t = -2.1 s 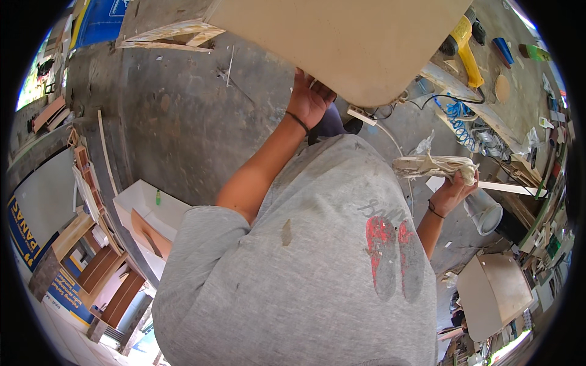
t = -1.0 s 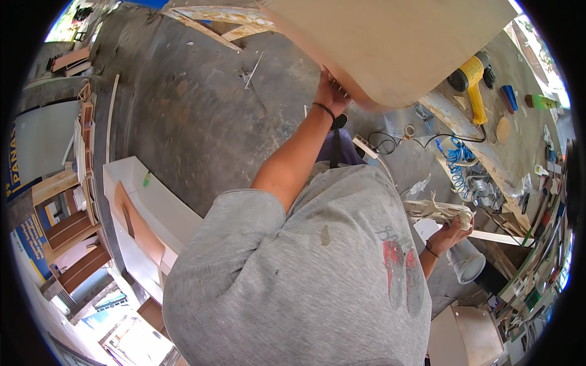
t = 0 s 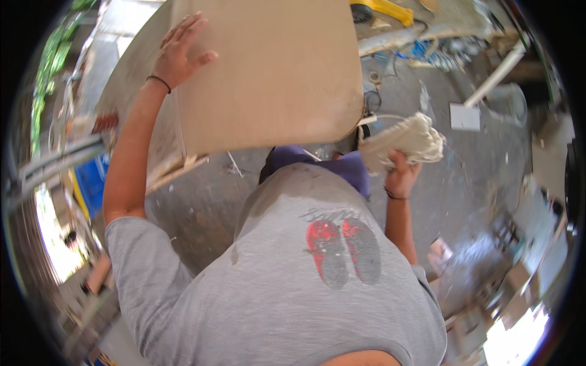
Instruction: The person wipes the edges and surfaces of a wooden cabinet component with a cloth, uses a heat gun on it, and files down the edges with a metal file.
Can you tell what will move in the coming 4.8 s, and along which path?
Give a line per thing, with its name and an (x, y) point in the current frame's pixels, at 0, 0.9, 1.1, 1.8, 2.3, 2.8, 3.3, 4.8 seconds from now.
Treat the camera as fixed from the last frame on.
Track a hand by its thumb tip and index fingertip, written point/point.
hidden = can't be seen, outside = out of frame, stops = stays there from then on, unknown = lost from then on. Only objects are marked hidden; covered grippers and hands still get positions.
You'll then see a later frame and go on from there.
folded off-white cloth pad: (403, 144) (313, 164) (264, 156) (307, 142) (225, 167) (305, 262) (331, 193) outside
left hand: (206, 49)/(196, 19) (237, 54)/(245, 6) (241, 51)/(247, 2) (264, 52)/outside (263, 39)/outside (229, 74)/(236, 43) (188, 60)/(186, 45) (294, 180)/(292, 176)
right hand: (393, 151)/(403, 136) (277, 154)/(280, 147) (244, 143)/(260, 142) (259, 143)/(275, 135) (204, 186)/(217, 172) (314, 261)/(325, 257) (327, 196)/(339, 187) (411, 46)/(410, 40)

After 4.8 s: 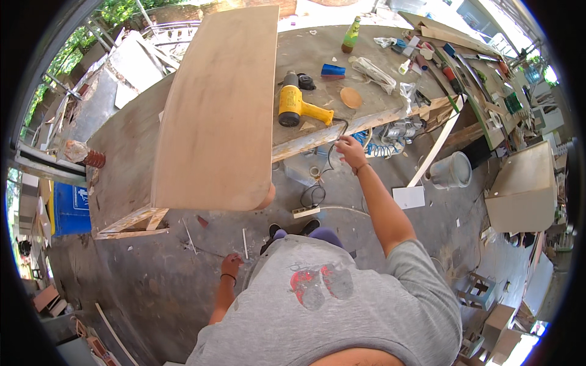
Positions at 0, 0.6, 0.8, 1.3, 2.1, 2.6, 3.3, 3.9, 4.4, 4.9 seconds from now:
yellow heat gun: (296, 105) (301, 104) (336, 95) (428, 70) (428, 81) stops
metal file with green handle: (443, 88) (443, 88) (443, 88) (443, 88) (443, 88) (443, 88) (453, 91) (404, 119) (276, 168) (263, 177)
left hand: (238, 257)/(236, 255) (273, 272)/(270, 271) (291, 266)/(287, 265) (307, 248)/(304, 245) (320, 254)/(318, 255) (315, 235)/(309, 238) (259, 225)/(237, 239) (263, 191)/(242, 189) (262, 137)/(222, 124) (257, 140)/(225, 122)
right hand: (336, 140)/(338, 136) (311, 129)/(312, 119) (340, 128)/(336, 118) (429, 101)/(432, 100) (423, 103)/(427, 102) (438, 103)/(441, 102) (451, 111)/(455, 114) (407, 130)/(402, 132) (323, 194)/(320, 203) (311, 207)/(315, 216)

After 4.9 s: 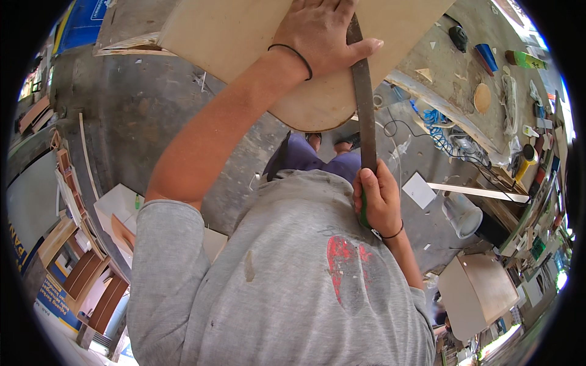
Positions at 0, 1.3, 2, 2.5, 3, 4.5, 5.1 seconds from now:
metal file with green handle: (366, 124) (379, 120) (362, 129) (354, 122) (365, 143) (332, 160) (321, 133)
left hand: (376, 42)/outside (359, 16)/outside (384, 46)/outside (380, 34)/outside (382, 27)/outside (368, 80)/(395, 75) (379, 66)/(404, 52)
right hand: (365, 168)/(359, 177) (370, 147)/(366, 160) (352, 170)/(349, 180) (341, 163)/(338, 171) (355, 162)/(348, 171) (316, 176)/(312, 182) (305, 141)/(299, 148)

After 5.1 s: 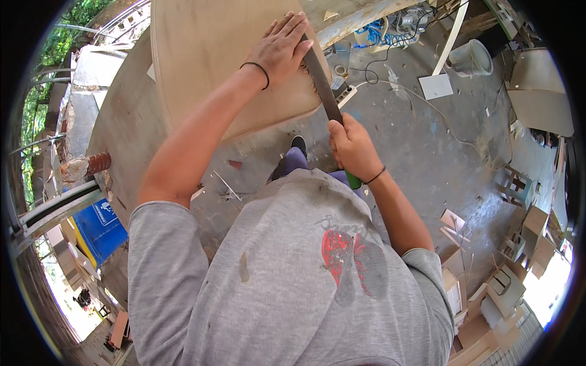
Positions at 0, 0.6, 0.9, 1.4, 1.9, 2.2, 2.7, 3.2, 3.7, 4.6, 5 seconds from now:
metal file with green handle: (331, 105) (343, 133) (334, 128) (318, 121) (336, 146) (322, 136) (304, 124) (308, 146) (302, 134) (293, 145) (296, 173)
left hand: (306, 43)/(303, 22) (332, 67)/(342, 39) (348, 71)/(334, 30) (340, 50)/(329, 18) (351, 57)/(332, 13) (345, 54)/(330, 16) (358, 51)/(339, 15) (356, 74)/(352, 28) (358, 59)/(351, 25) (361, 79)/(362, 41) (336, 111)/(347, 66)
right hand: (332, 125)/(334, 135) (342, 168)/(343, 179) (326, 169)/(325, 179) (311, 142)/(308, 153) (330, 175)/(329, 185) (313, 167)/(314, 177) (292, 145)/(291, 155) (292, 171)/(289, 181) (289, 155)/(284, 164) (282, 161)/(276, 170) (282, 196)/(277, 203)

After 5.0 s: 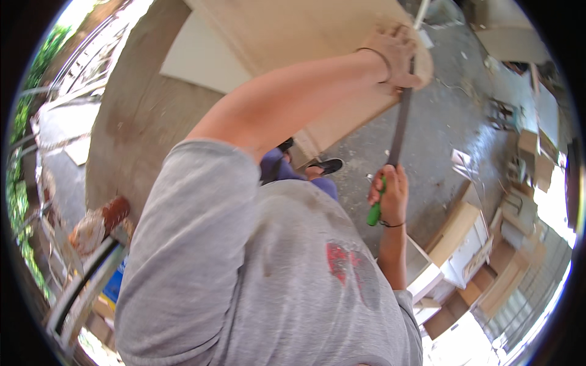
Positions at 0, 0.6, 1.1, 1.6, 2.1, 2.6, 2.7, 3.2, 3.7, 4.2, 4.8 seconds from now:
metal file with green handle: (398, 142) (385, 118) (363, 120) (356, 147) (374, 136) (359, 123) (379, 145) (372, 145) (348, 152) (343, 153) (347, 149)
left hand: (416, 83)/(410, 43) (403, 55)/(396, 20) (392, 59)/(397, 42) (379, 76)/(389, 57) (358, 58)/(367, 31) (345, 55)/(349, 19) (348, 58)/(353, 22) (360, 63)/(364, 30) (366, 78)/(369, 46) (371, 82)/(373, 40) (377, 85)/(378, 41)
right hand: (391, 167)/(386, 175) (376, 138)/(372, 148) (354, 138)/(350, 146) (347, 172)/(345, 180) (365, 157)/(361, 165) (354, 142)/(350, 152) (368, 166)/(364, 173) (360, 165)/(357, 173) (335, 174)/(330, 179) stops

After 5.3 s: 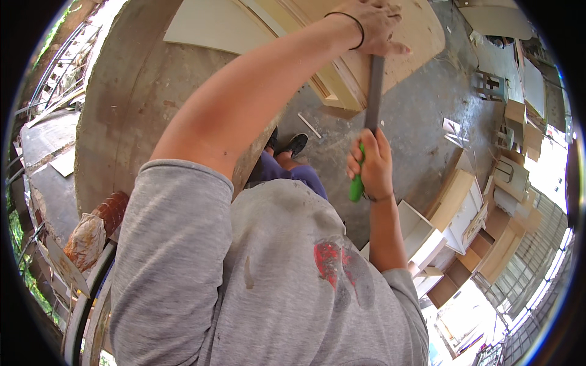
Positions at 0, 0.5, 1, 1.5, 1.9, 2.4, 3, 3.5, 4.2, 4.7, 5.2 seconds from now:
metal file with green handle: (373, 110) (363, 104) (370, 101) (381, 111) (384, 53) (407, 36) (335, 106) (322, 116) (318, 114) (317, 106) (323, 102)
left hand: (404, 44)/(393, 8) (401, 37)/(389, 1) (378, 12)/outside outside outside outside (352, 128)/(322, 88) (345, 126)/(316, 87) (344, 124)/(317, 87) (333, 108)/(311, 80) (337, 99)/(297, 42)
right hand: (367, 130)/(364, 140) (360, 124)/(358, 135) (360, 135)/(357, 139) (389, 166)/(398, 144) (396, 94)/(394, 71) (420, 79)/(419, 59) (374, 149)/(362, 158) (358, 149)/(349, 154) (355, 149)/(351, 155) (349, 137)/(343, 145) (353, 136)/(345, 143)

